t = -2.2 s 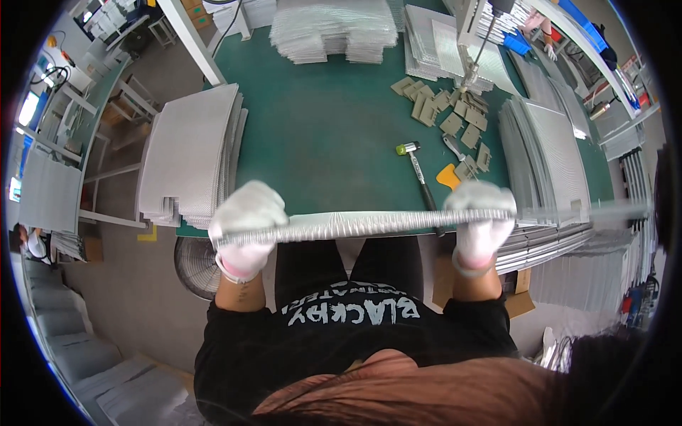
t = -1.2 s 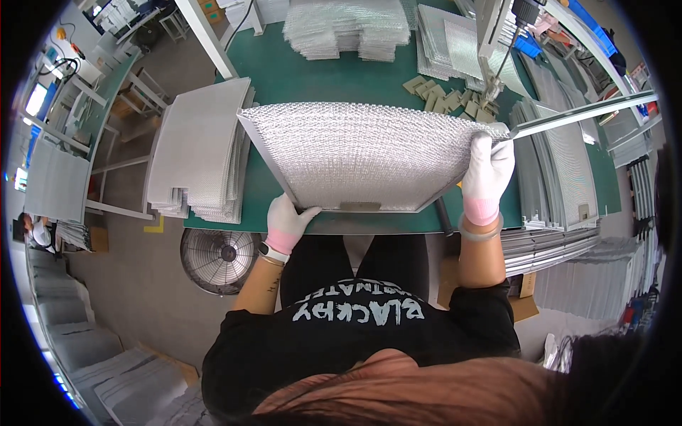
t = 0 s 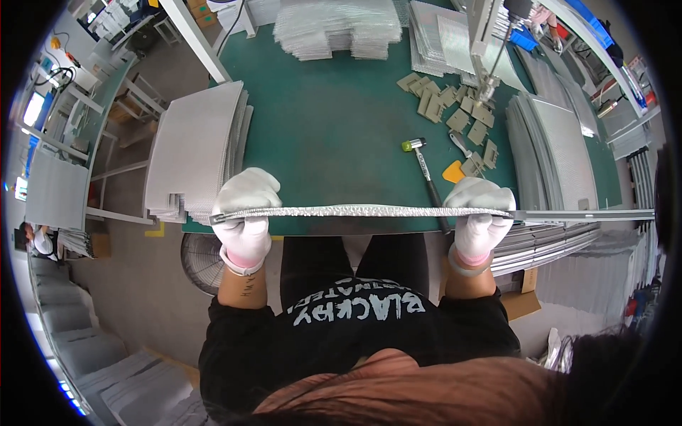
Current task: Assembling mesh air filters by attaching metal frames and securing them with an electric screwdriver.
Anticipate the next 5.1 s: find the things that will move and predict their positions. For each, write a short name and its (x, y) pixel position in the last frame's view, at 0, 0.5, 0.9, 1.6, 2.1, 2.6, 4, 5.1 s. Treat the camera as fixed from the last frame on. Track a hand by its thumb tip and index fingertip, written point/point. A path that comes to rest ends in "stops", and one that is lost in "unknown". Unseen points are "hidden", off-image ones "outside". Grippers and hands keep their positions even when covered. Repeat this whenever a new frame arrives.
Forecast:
metal-framed mesh filter: (360, 212) (358, 186) (351, 201) (337, 191) (333, 192) (363, 188) (329, 129) (329, 114)
orange electric screwdriver with gray screw feeder: (515, 11) (515, 11) (515, 11) (515, 11) (515, 11) (515, 11) (515, 11) (553, 9)
small mallet with black handle: (425, 175) (425, 175) (425, 175) (425, 175) (425, 175) (433, 164) (439, 192) (439, 192)
left hand: (266, 222)/(268, 208) (265, 178)/(267, 169) (281, 188)/(272, 175) (272, 137)/(232, 118) (264, 146)/(243, 124) (394, 140)/(415, 128) (436, 162)/(433, 129) (447, 133)/(445, 127)
right hand: (481, 214)/(468, 199) (461, 171)/(471, 128) (463, 177)/(419, 161) (411, 159)/(359, 134) (408, 159)/(367, 141) (435, 188)/(441, 169) (450, 161)/(464, 135) unknown

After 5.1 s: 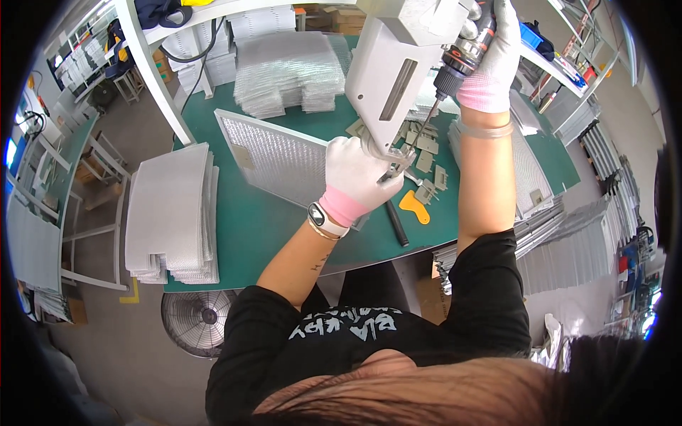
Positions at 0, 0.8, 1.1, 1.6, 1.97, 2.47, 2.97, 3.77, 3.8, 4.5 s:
metal-framed mesh filter: (293, 167) (295, 160) (294, 153) (266, 129) (244, 110) (277, 174) (300, 259) (390, 305) (391, 306) (394, 311)
orange electric screwdriver with gray screw feeder: (467, 48) (439, 45) (422, 61) (343, 41) (355, 40) (430, 34) (416, 55) (426, 139) (426, 140) (438, 179)
left hand: (395, 167)/(393, 162) (398, 166)/(398, 159) (398, 171)/(393, 166) (393, 173)/(386, 170) (391, 176)/(385, 169) (370, 208)/(357, 200) (291, 301)/(288, 285) (375, 291)/(373, 275) (376, 291)/(375, 275) (378, 307)/(376, 293)
right hand: outside outside (434, 15)/(398, 33) (365, 25)/(318, 28) (390, 35)/(321, 21) outside (450, 15)/outside (458, 125)/(400, 92) (456, 131)/(399, 94) (452, 222)/(399, 189)

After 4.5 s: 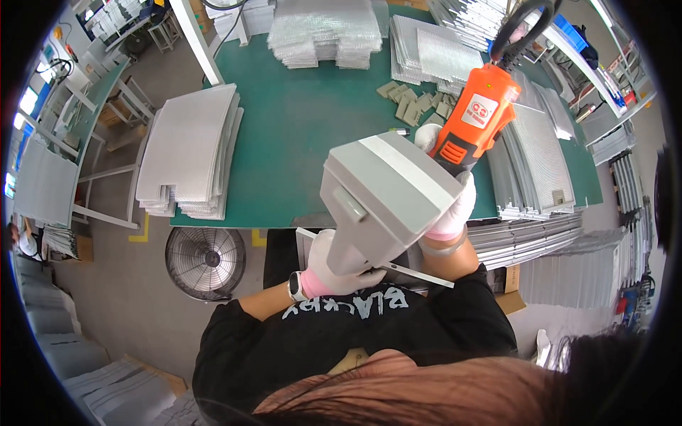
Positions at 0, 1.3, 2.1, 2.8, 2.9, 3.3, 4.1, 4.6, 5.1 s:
metal-framed mesh filter: (392, 275) (343, 196) (542, 142) (538, 148) stops
orange electric screwdriver with gray screw feeder: (460, 144) outside stops
notched mesh sheet: (185, 143) (185, 143) (188, 141) (309, 165) (314, 169) (326, 165) (326, 165) (326, 165) hidden
notched mesh sheet: (324, 21) (324, 21) (324, 21) (324, 21) (324, 21) (325, 16) (321, 21) (318, 118) (326, 163)
left hand: (377, 269)/(378, 254) (361, 142)/(348, 131) (204, 178)/(170, 161) (329, 235)/(316, 204) (348, 235)/(336, 209) (334, 185)/(318, 156) (329, 187)/(318, 157) (243, 184)/(254, 160) (290, 199)/(269, 177)
right hand: (465, 176)/(416, 137) (428, 153)/(419, 101) (557, 194)/(556, 199) (403, 186)/(407, 166) (367, 191)/(366, 171) (376, 30)/(390, 19) (400, 20)/(400, 9) (390, 168)/(390, 150) (374, 195)/(378, 178)

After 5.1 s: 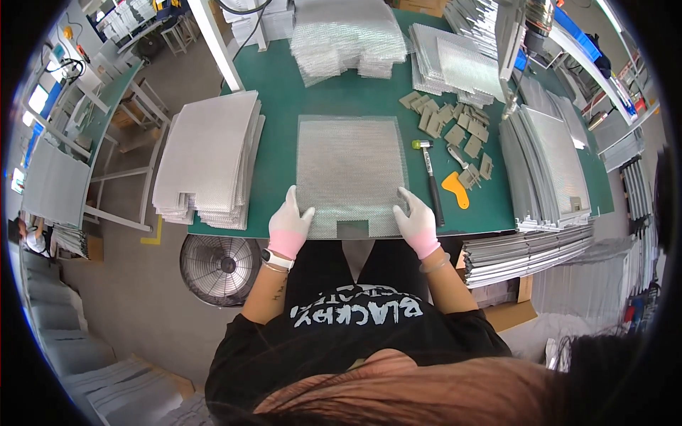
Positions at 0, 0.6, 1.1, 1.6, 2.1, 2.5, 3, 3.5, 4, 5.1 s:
notched mesh sheet: (467, 66) (467, 66) (474, 68) (492, 58) (510, 45) (348, 104) (359, 181) (352, 170) (352, 169) (353, 184)
left hand: (313, 210)/(292, 187) (312, 212)/(292, 189) (313, 210)/(306, 183) (315, 196)/(302, 167) (312, 207)/(301, 183) (353, 185)/(345, 157) (321, 228)/(306, 202) (326, 209)/(311, 184) (323, 210)/(309, 185) (318, 271)/(313, 261)
right hand: (397, 208)/(401, 190) (394, 212)/(399, 193) (449, 85)/(468, 84) (459, 71)/(482, 69) (497, 58)/(519, 61) (375, 209)/(402, 165) (407, 218)/(424, 181) (394, 202)/(407, 176) (393, 204)/(404, 178) (449, 141)/(456, 139)

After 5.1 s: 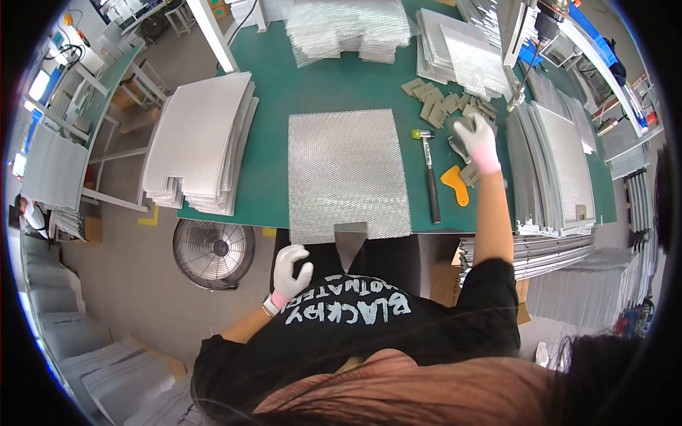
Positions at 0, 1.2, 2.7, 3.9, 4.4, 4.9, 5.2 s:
notched mesh sheet: (347, 173) (347, 177) (354, 193) (352, 190) (350, 159) stops
gray plastic latch: (465, 124) (353, 243) (380, 254) (387, 257) (347, 206) stops
long metal frame strip: hidden hidden hidden (520, 246) (508, 261) (386, 246) (388, 309)
left hand: (306, 261)/(301, 251) (333, 240)/(343, 240) (381, 238)/(389, 207) (385, 259)/(397, 225) (370, 277)/(381, 269) (243, 224)/(265, 208) (214, 215)/(250, 223)
right hand: (452, 133)/(459, 131) (363, 242)/(358, 241) (394, 244)/(383, 244) (468, 256)/(466, 249) (426, 269)/(423, 265) (468, 259)/(450, 254) (577, 267)/(572, 263)

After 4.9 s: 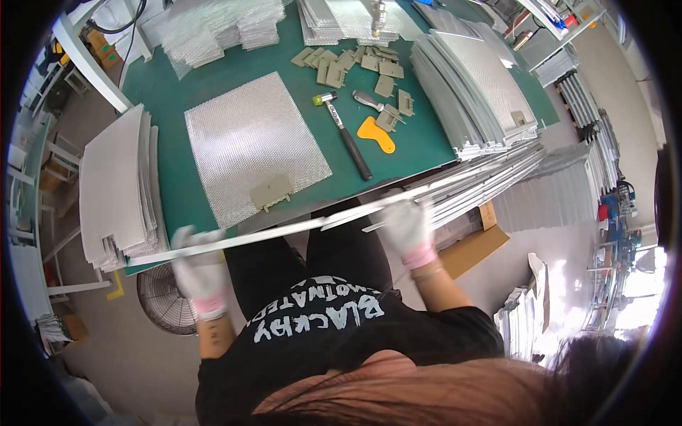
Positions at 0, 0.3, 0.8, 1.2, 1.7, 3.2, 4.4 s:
notched mesh sheet: (256, 147) (256, 147) (256, 147) (256, 147) (247, 132) (227, 171) (215, 103)
gray plastic latch: (271, 193) (271, 193) (271, 193) (271, 193) (252, 177) (277, 273) (245, 195)
long metal frame strip: (325, 222) (349, 286) (357, 226) (343, 215) (331, 210) (379, 262) (327, 177)
left hand: (177, 254)/(191, 229) (147, 257)/(184, 250) (272, 240)/(259, 221) (296, 180)/(311, 177) (303, 148)/(308, 147) (193, 271)/(190, 243) (191, 200)/(184, 183)
right hand: (420, 204)/(398, 205) (538, 171)/(531, 169) (335, 142)/(333, 149) (340, 210)/(339, 183) (331, 205)/(327, 181) (356, 192)/(352, 185) (314, 144)/(310, 125)

